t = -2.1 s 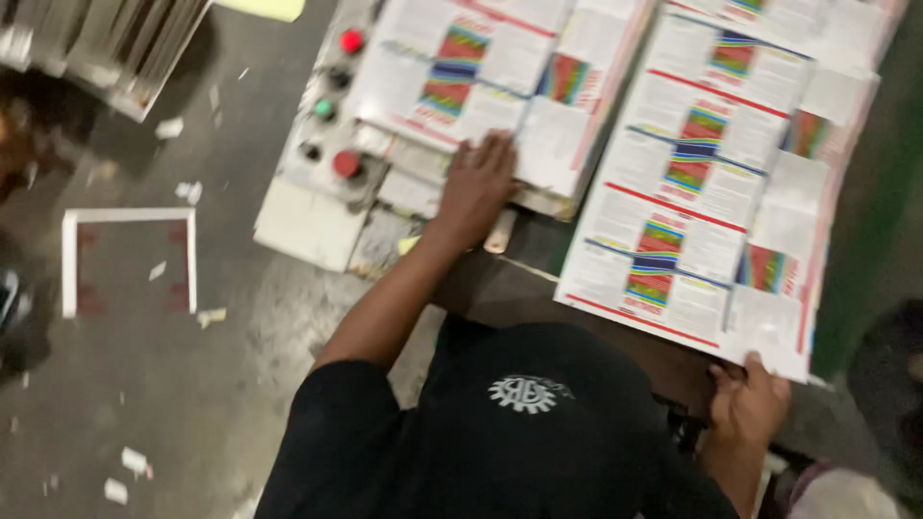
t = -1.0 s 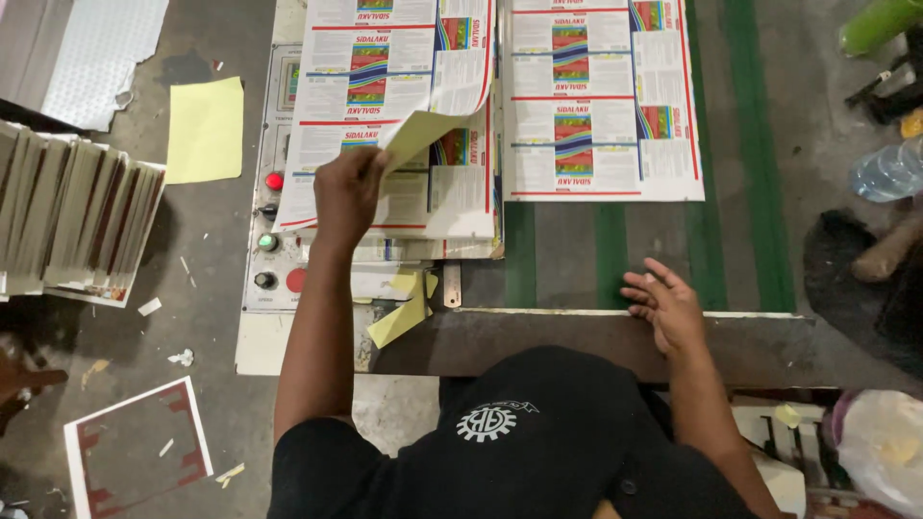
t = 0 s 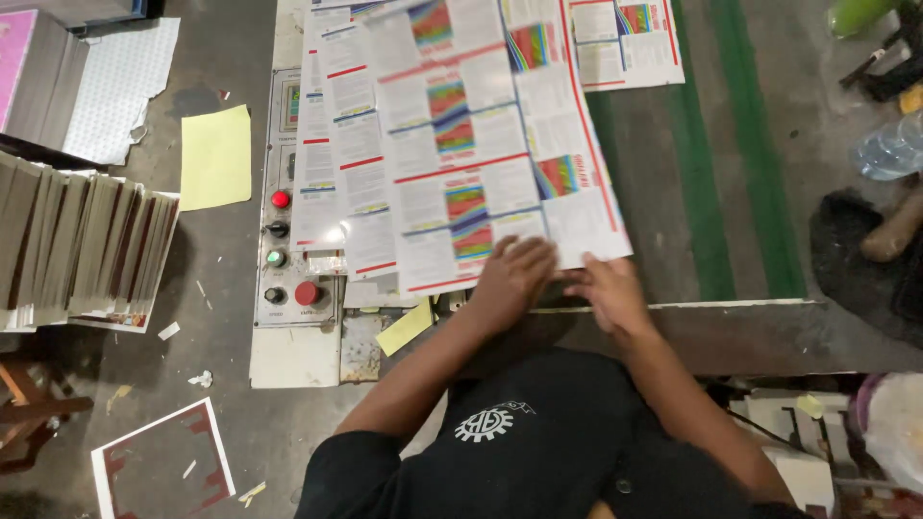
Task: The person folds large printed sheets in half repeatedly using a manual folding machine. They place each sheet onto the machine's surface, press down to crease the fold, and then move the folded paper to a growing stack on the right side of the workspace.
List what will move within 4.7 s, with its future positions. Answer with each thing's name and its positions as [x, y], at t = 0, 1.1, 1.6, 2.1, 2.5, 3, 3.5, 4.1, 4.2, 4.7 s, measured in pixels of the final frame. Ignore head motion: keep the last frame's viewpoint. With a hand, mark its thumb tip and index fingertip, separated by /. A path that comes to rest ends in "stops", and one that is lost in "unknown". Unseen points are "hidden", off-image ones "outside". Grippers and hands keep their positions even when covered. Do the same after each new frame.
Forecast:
printed SIDALAKU sheet: [493, 137] [602, 100] [649, 45] [649, 45] hidden hidden hidden hidden hidden hidden
printed SIDALAKU sheet: [353, 137] [394, 122] [445, 134] [576, 157] [633, 176] [615, 136] [613, 36] stops
printed SIDALAKU sheet: hidden hidden [398, 113] [398, 113] [398, 113] [400, 111] [473, 164] [593, 183] [607, 187] [635, 193]
printed SIDALAKU sheet: hidden hidden hidden hidden hidden hidden [379, 86] [379, 86] [379, 86] [425, 72]
left hand: [547, 274]/[549, 254] [397, 226]/[395, 224] [471, 257]/[478, 237] [478, 241]/[477, 221] [448, 236]/[440, 211] [428, 206]/[429, 201] [560, 286]/[558, 275] [457, 238]/[451, 201] [454, 236]/[450, 208] [436, 196]/[442, 189]
right hand: [583, 255]/[574, 243] [676, 203]/[674, 198] [598, 258]/[593, 246] [656, 272]/[652, 263] [724, 305]/[725, 293] [682, 252]/[680, 246] [586, 283]/[573, 267] [714, 302]/[711, 292] [729, 313]/[726, 300] [747, 334]/[743, 325]

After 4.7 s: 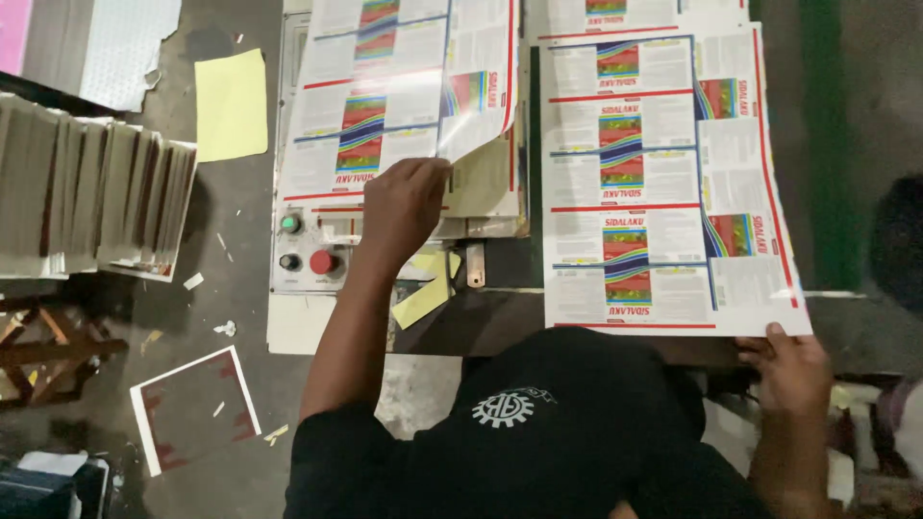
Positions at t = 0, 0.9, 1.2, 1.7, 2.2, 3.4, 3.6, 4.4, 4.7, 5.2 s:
printed SIDALAKU sheet: [660, 180] [657, 51] [657, 51] [657, 51] [657, 51] hidden hidden hidden hidden hidden
printed SIDALAKU sheet: [404, 75] [458, 147] [504, 157] [649, 168] [677, 175] [669, 19] [669, 19] [669, 19] [669, 19] hidden
printed SIDALAKU sheet: hidden [336, 80] [336, 80] [336, 80] [400, 81] [488, 162] [522, 175] [668, 173] [662, 170] [651, 117]
printed SIDALAKU sheet: hidden hidden hidden hidden hidden [343, 69] [343, 69] [407, 82] [419, 79] [430, 89]
left hand: [442, 180]/[448, 172] [552, 253]/[553, 242] [566, 260]/[565, 240] [464, 212]/[458, 173] [442, 154]/[442, 150] [595, 289]/[591, 270] [548, 248]/[545, 235] [449, 172]/[452, 168] [467, 183]/[466, 179] [477, 201]/[478, 196]
right hand: [773, 326]/[769, 316] [651, 263]/[647, 244] [637, 260]/[627, 250] [752, 295]/[746, 287] [764, 319]/[760, 307] [611, 266]/[597, 262] [659, 271]/[651, 261] [770, 315]/[764, 309] [764, 315]/[758, 305] [742, 254]/[733, 247]

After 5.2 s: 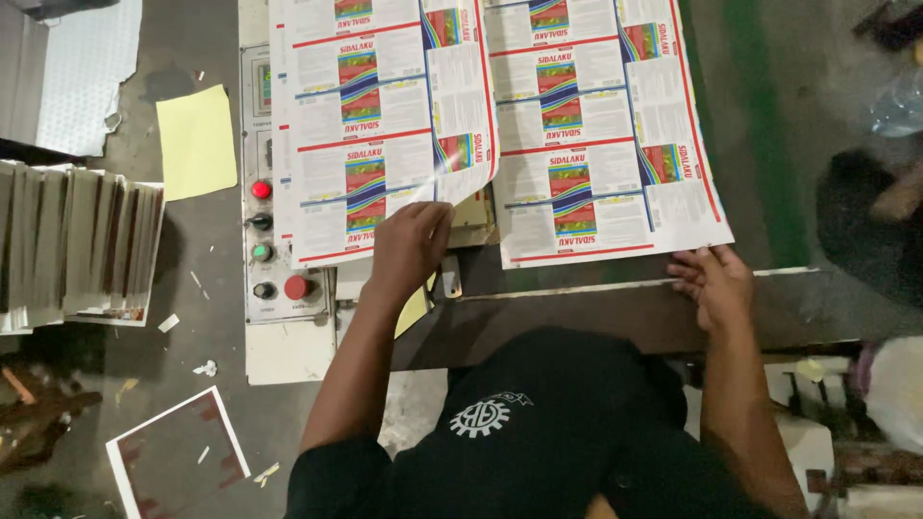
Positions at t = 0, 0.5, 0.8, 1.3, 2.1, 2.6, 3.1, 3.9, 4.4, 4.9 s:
printed SIDALAKU sheet: [603, 127] [607, 50] [607, 50] [607, 50] hidden hidden hidden hidden hidden hidden
printed SIDALAKU sheet: [389, 115] [451, 172] [512, 176] [611, 178] [606, 151] [616, 79] [616, 79] [616, 79] hidden hidden
printed SIDALAKU sheet: hidden [304, 109] [304, 109] [304, 109] [388, 123] [419, 149] [501, 172] [627, 171] [609, 152] [579, 15]
printed SIDALAKU sheet: hidden hidden hidden hidden hidden [309, 120] [309, 120] [376, 98] [384, 122] [409, 141]
left hand: [448, 216]/[448, 211] [578, 292]/[567, 275] [477, 226]/[478, 211] [439, 222]/[436, 199] [458, 219]/[456, 218] [520, 254]/[520, 244] [501, 239]/[504, 229] [416, 183]/[418, 177] [457, 217]/[454, 214] [505, 246]/[505, 237]
right hand: [702, 247]/[694, 242] [590, 275]/[576, 268] [662, 272]/[655, 269] [731, 300]/[725, 290] [709, 268]/[703, 262] [635, 271]/[629, 255] [640, 270]/[629, 265] [735, 304]/[725, 296] [708, 275]/[703, 264] [651, 264]/[646, 247]

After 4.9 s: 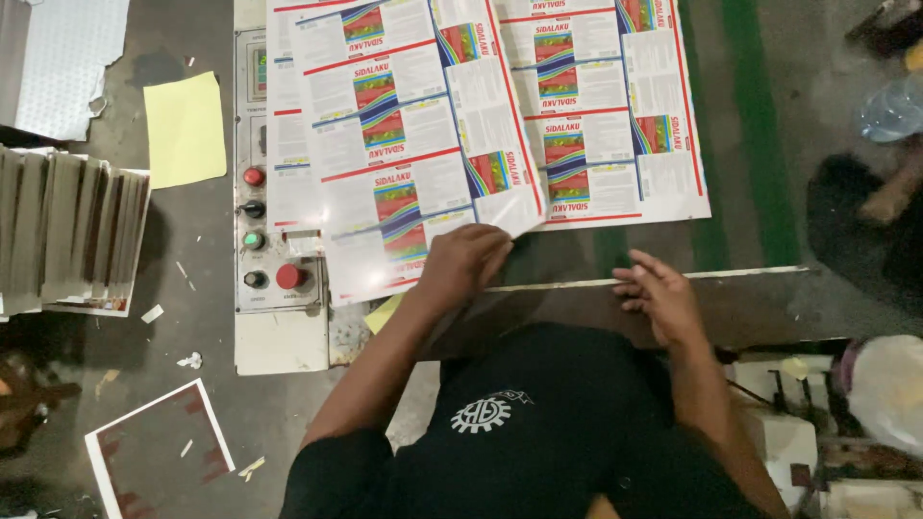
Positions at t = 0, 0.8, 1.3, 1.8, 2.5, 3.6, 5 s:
printed SIDALAKU sheet: [415, 141] [579, 173] [627, 179] [608, 159] [593, 82] [593, 82] hidden
printed SIDALAKU sheet: [291, 115] [291, 115] [378, 98] [377, 98] [396, 114] [607, 173] [582, 39]
printed SIDALAKU sheet: hidden hidden hidden hidden [277, 114] [277, 114] [452, 160]
left hand: [504, 248]/[504, 239] [457, 223]/[439, 178] [424, 185]/[428, 180] [422, 169]/[410, 175] [474, 209]/[472, 209] [439, 212]/[434, 198] [571, 280]/[561, 268]
right hand: [646, 268]/[641, 251] [699, 283]/[693, 273] [731, 306]/[725, 296] [707, 281]/[702, 272] [622, 257]/[617, 239] [721, 293]/[719, 284] [588, 260]/[577, 265]

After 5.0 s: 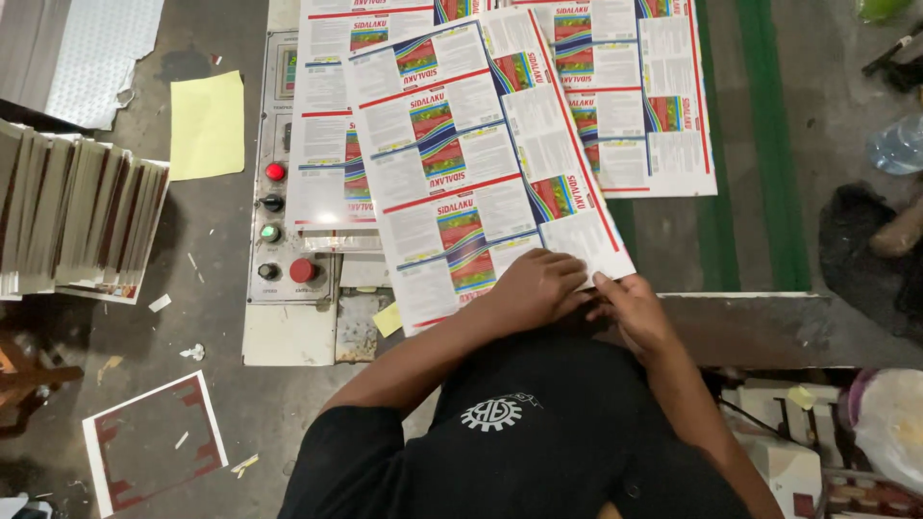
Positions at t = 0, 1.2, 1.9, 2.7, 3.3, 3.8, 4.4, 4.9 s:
printed SIDALAKU sheet: [476, 170] [629, 190] [593, 16] [593, 16] [593, 16] hidden hidden hidden
printed SIDALAKU sheet: [329, 108] [391, 94] [411, 122] [565, 182] [622, 193] [601, 157] [511, 98] [511, 98]
printed SIDALAKU sheet: hidden hidden [292, 114] [292, 114] [362, 90] [382, 105] [414, 163] [503, 185]
left hand: [584, 296]/[573, 283] [423, 179]/[422, 183] [481, 237]/[478, 232] [479, 208]/[472, 195] [441, 175]/[438, 173] [449, 195]/[447, 191] [560, 271]/[558, 263] [511, 228]/[507, 214]
right hand: [600, 277]/[588, 281] [728, 323]/[721, 316] [671, 285]/[670, 270] [703, 293]/[704, 273] [737, 323]/[738, 308] [712, 288]/[713, 276] [624, 290]/[613, 272] [677, 272]/[671, 260]

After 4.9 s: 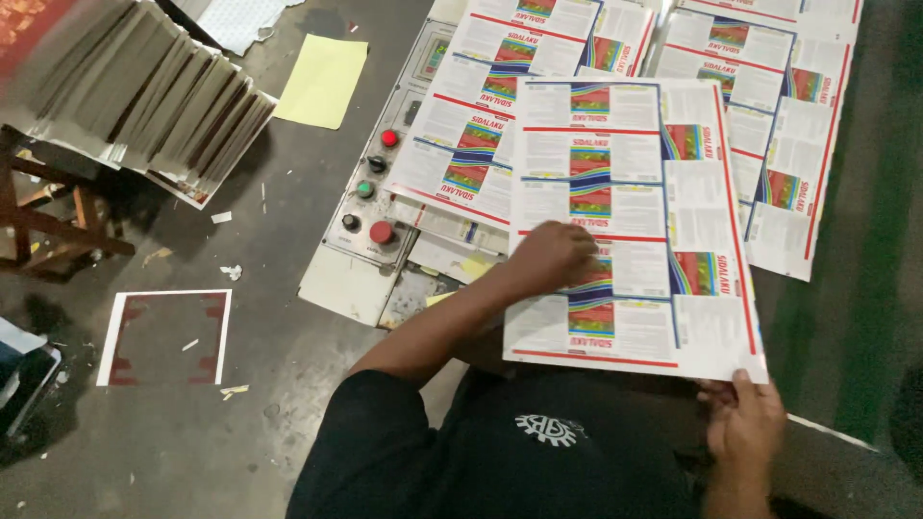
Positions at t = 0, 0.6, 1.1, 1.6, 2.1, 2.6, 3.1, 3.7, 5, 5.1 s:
printed SIDALAKU sheet: [627, 228] [711, 281] [716, 261] [719, 199] [735, 77] [735, 77] [735, 77] [735, 77] hidden hidden
printed SIDALAKU sheet: [490, 98] [490, 98] [559, 100] [544, 125] [570, 198] [662, 234] [715, 265] [721, 219] [733, 36] [733, 36]
printed SIDALAKU sheet: hidden hidden hidden hidden [445, 96] [445, 96] [445, 96] [618, 102] [649, 223] [674, 230]
left hand: [593, 272]/[593, 258] [543, 244]/[539, 232] [545, 202]/[543, 198] [547, 226]/[544, 222] [652, 355]/[654, 338] [567, 229]/[569, 207] [537, 204]/[531, 206] [541, 206]/[539, 205] [555, 221]/[558, 203] [543, 218]/[539, 187]
right hand: [739, 372]/[736, 358] [800, 452]/[796, 440] [781, 435]/[777, 424] [780, 360]/[773, 350] [674, 343]/[655, 349] [750, 384]/[761, 358] [778, 420]/[786, 404] [759, 366]/[759, 356] [739, 362]/[756, 335] [753, 401]/[767, 376]

